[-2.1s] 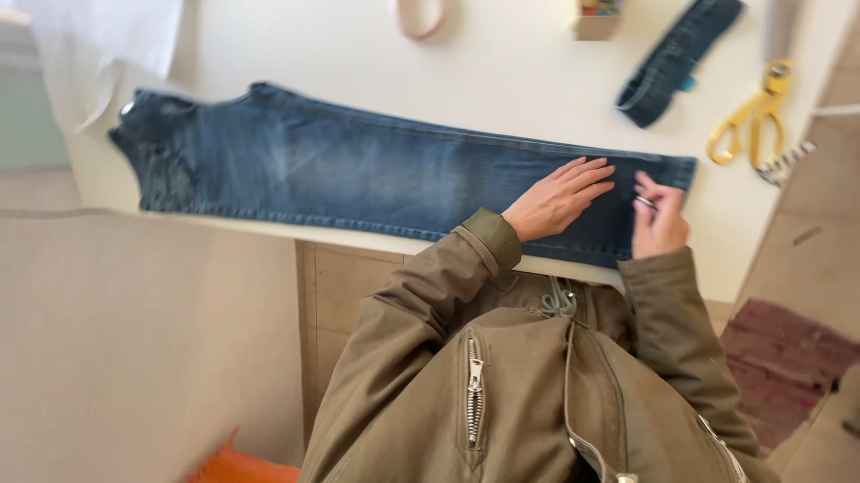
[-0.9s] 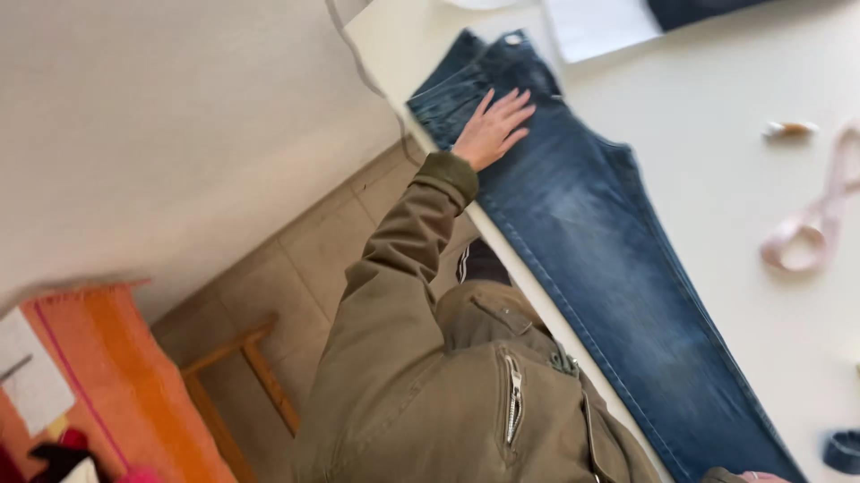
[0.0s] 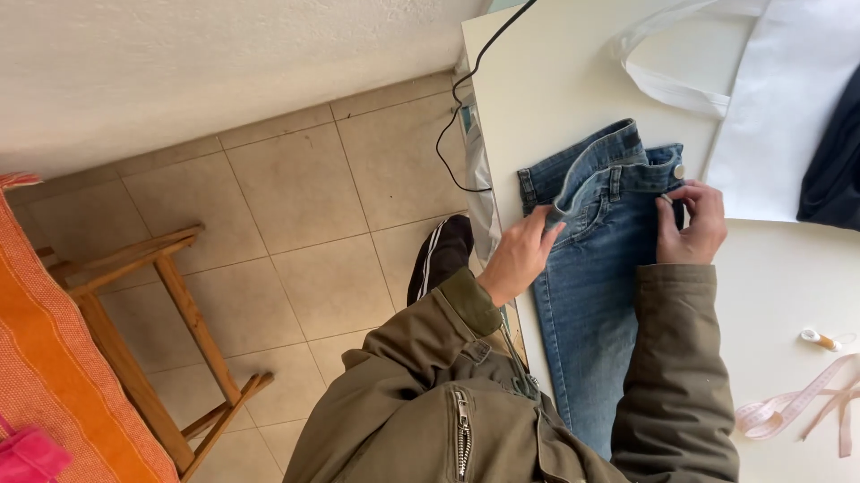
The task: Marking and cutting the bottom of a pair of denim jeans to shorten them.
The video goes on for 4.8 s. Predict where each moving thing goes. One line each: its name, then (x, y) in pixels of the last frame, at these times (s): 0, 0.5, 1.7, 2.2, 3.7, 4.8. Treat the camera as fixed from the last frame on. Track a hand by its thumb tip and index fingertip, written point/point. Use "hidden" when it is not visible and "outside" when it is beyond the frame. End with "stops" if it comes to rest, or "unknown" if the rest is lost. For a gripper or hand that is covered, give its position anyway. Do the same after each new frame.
blue denim jeans: (591, 309) (602, 310) (599, 306) (645, 321) (633, 345) (508, 232)
white tailor's chalk: (665, 199) (678, 203) (649, 157) (545, 265) hidden hidden
left hand: (562, 225)/(555, 211) (541, 202)/(531, 203) (544, 200)/(527, 206) (531, 195)/(521, 211) (538, 190)/(514, 196) (499, 191)/(512, 152)
right hand: (659, 199)/(671, 197) (675, 205)/(692, 197) (646, 161)/(662, 150) (541, 268)/(549, 266) (546, 313)/(546, 307) (586, 479)/(585, 477)

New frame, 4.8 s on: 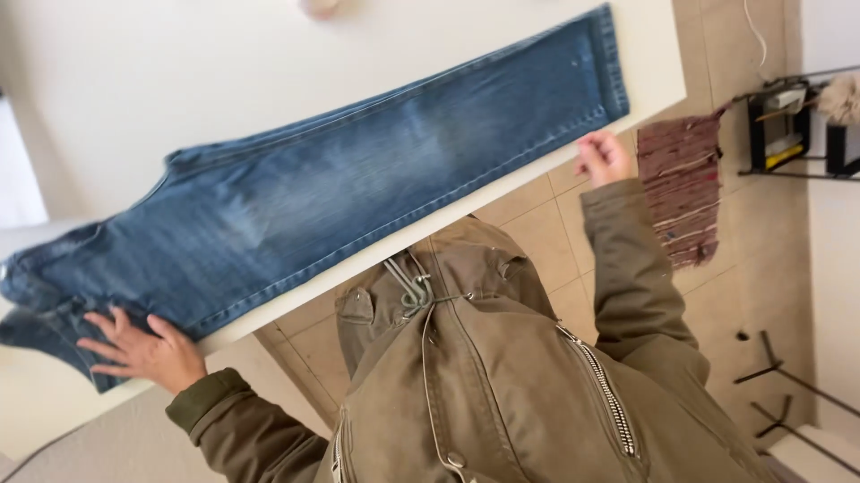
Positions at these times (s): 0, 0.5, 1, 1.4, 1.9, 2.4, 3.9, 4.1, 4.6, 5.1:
blue denim jeans: (336, 195) (435, 148) (431, 145) (442, 136) (468, 137) (486, 113) (460, 127) stops
white tailor's chalk: hidden hidden hidden hidden hidden hidden (698, 27) (698, 20) (704, 34) (698, 46)
left hand: (155, 314)/(123, 306) (211, 217)/(186, 203) (211, 227)/(184, 213) (427, 131)/(424, 87) (528, 128)/(552, 71) (687, 121)/(706, 60) (694, 99)/(694, 51) (697, 100)/(698, 50) (703, 87)/(707, 36) (697, 83)/(698, 36)
right hand: (583, 142)/(582, 143) (669, 111)/(687, 97) (660, 103)/(676, 96) (661, 136)/(685, 129) (656, 127)/(686, 116) (693, 129)/(718, 91) (696, 35)/(713, 24) (693, 25)/(711, 12) (700, 42)/(718, 33) (694, 51)/(711, 44)

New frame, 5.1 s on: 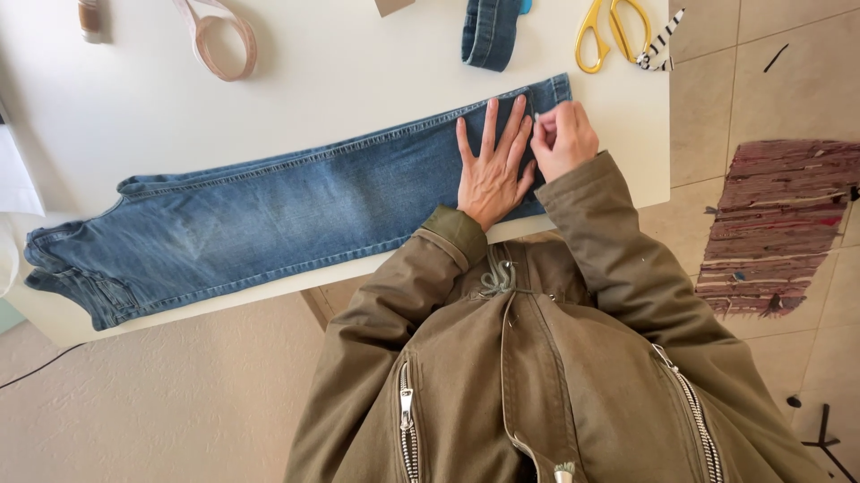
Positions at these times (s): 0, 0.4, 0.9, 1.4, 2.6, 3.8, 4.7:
white tailor's chalk: (537, 118) (537, 127) (542, 149) (542, 178) (559, 204) (548, 202) (552, 219)
left hand: (533, 161)/(526, 115) (531, 159)/(525, 116) (532, 161)/(526, 116) (534, 163)/(525, 117) (545, 207)/(533, 148) stops
right hand: (538, 120)/(547, 118) (540, 137)/(548, 135) (542, 157)/(550, 155) (543, 178)/(551, 177) (558, 205)/(568, 202) (550, 206)/(557, 203) (552, 221)/(559, 219)

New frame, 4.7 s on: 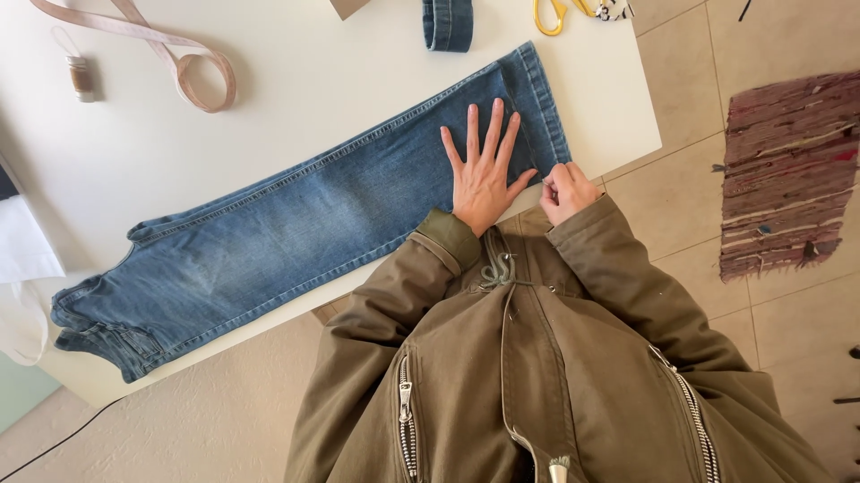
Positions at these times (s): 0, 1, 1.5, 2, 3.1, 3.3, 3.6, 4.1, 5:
white tailor's chalk: (546, 185) (543, 32) hidden hidden outside stops
denim hem offcut: (447, 23) (447, 23) (442, 3) outside stops
left hand: (535, 173)/(513, 114) (522, 173)/(507, 122) (393, 198)/(389, 177) (415, 196)/(415, 167) (478, 188)/(485, 147) (478, 188)/(485, 147) (479, 190)/(485, 147) (478, 189)/(486, 148) (500, 97)/(496, 101)
right hand: (546, 188)/(552, 183) (546, 31)/(555, 23) outside unknown

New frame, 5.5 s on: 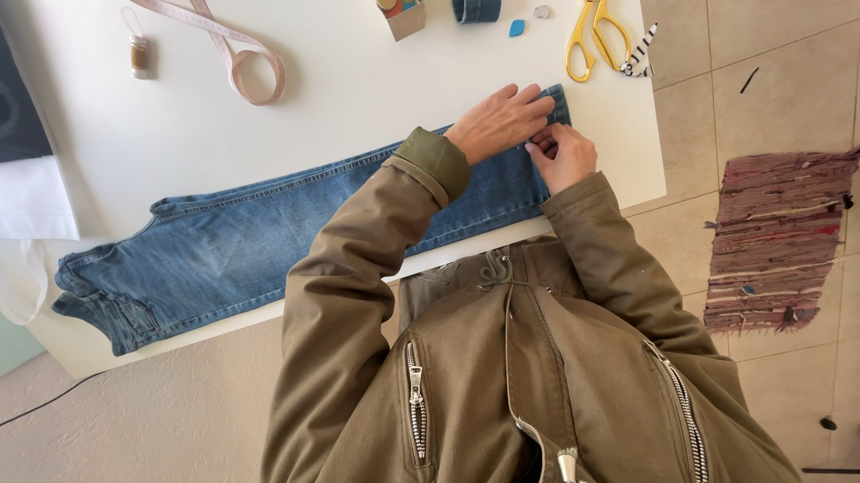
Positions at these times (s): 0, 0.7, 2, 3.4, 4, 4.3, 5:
blue denim jeans: (302, 225) (300, 228) (300, 231) (301, 232) (314, 225) (317, 226) (334, 224)
left hand: (533, 123)/(530, 122) (501, 140)/(509, 133) (487, 141)/(501, 133) (490, 144)/(500, 143) (504, 138)/(546, 113) (525, 151)/(550, 119) (550, 181)/(551, 123)
right hand: (529, 146)/(541, 143) (518, 157)/(524, 156) (519, 197)/(511, 161) (526, 196)/(512, 161) (543, 192)/(556, 175) (544, 191)/(555, 176) (561, 211)/(567, 195)

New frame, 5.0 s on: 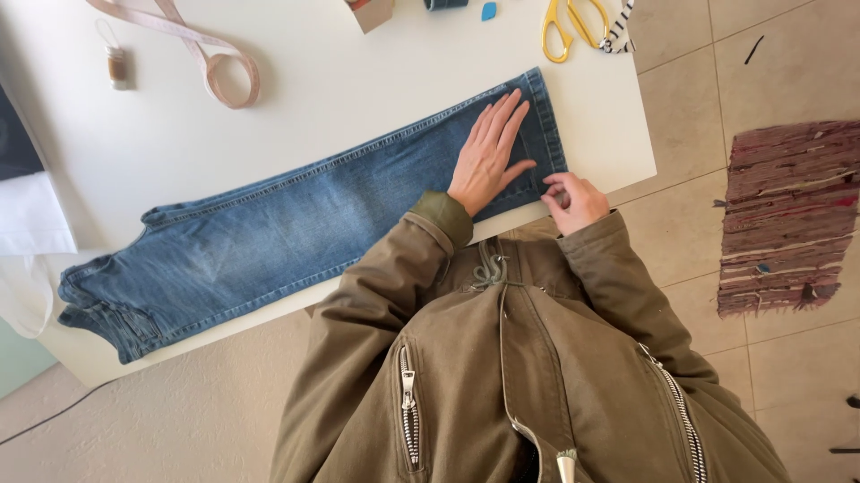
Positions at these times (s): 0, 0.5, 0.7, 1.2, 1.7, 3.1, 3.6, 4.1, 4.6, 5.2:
blue denim jeans: (312, 225) (312, 225) (312, 225) (323, 230) (314, 245) (316, 234) (311, 235) stops
yellow-handled scissors: (571, 19) (571, 19) (564, 7) (574, 10) (632, 229) (554, 220) (555, 219) (554, 216) (553, 213) (553, 208)
left hand: (531, 164)/(527, 103) (522, 172)/(499, 107) (523, 179)/(508, 119) (515, 189)/(524, 177) (351, 289)/(345, 284) (539, 196)/(544, 213) (539, 194)/(543, 208) (541, 196)/(545, 213) stops
right hand: (547, 194)/(552, 177) (588, 50)/(598, 8) (567, 42)/outside (575, 21)/outside (628, 254)/(621, 244) (550, 248)/(551, 252) (551, 247)/(556, 255) (550, 241)/(552, 247) (551, 235)/(547, 237) (554, 230)/(552, 239)

